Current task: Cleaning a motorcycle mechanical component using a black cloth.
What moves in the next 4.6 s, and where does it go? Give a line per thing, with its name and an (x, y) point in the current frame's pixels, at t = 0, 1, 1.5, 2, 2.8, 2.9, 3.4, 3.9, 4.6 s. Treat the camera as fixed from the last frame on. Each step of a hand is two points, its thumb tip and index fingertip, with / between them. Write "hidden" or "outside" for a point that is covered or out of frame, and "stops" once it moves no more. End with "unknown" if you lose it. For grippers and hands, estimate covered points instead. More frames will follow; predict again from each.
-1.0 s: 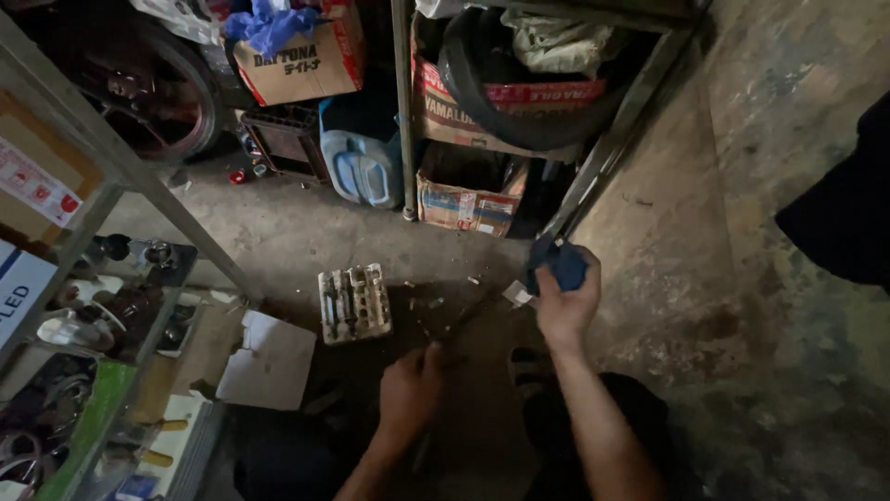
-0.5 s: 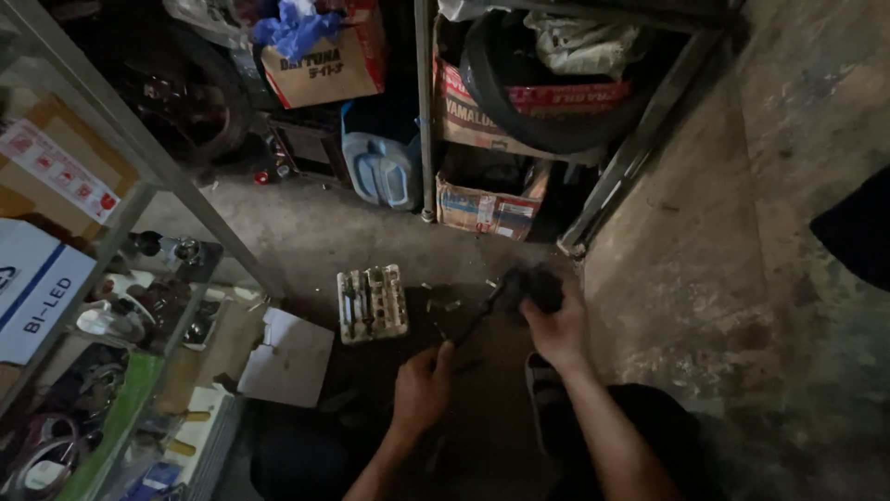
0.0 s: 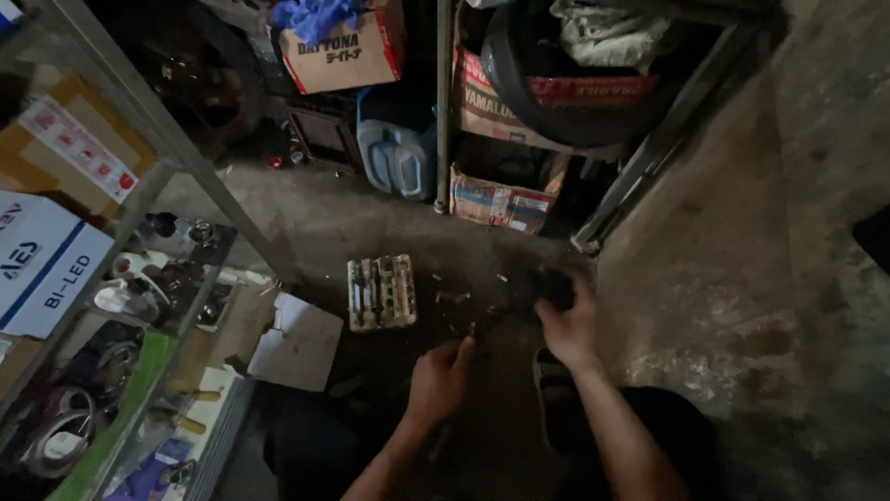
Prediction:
black cloth: (541, 289) (553, 305) (563, 304) (518, 336) (534, 337) (538, 333) (502, 351) (486, 357) (541, 314)
long dark metal rod: (483, 324) (508, 337) (514, 333) (502, 332) (485, 334) (487, 337) (478, 340) (459, 345) (512, 363)
left hand: (469, 341)/(465, 355) (490, 343)/(494, 380) (492, 347)/(492, 372) (489, 356)/(491, 369) (457, 324)/(449, 320) (462, 330)/(455, 322) (457, 334)/(454, 322) (440, 315)/(447, 318) (503, 392)/(504, 391)
right hand: (538, 300)/(553, 274) (563, 324)/(575, 301) (566, 301)/(567, 280) (521, 337)/(517, 317) (528, 364)/(521, 324) (527, 361)/(523, 315) (497, 377)/(492, 315) (481, 387)/(483, 333) (524, 315)/(531, 298)

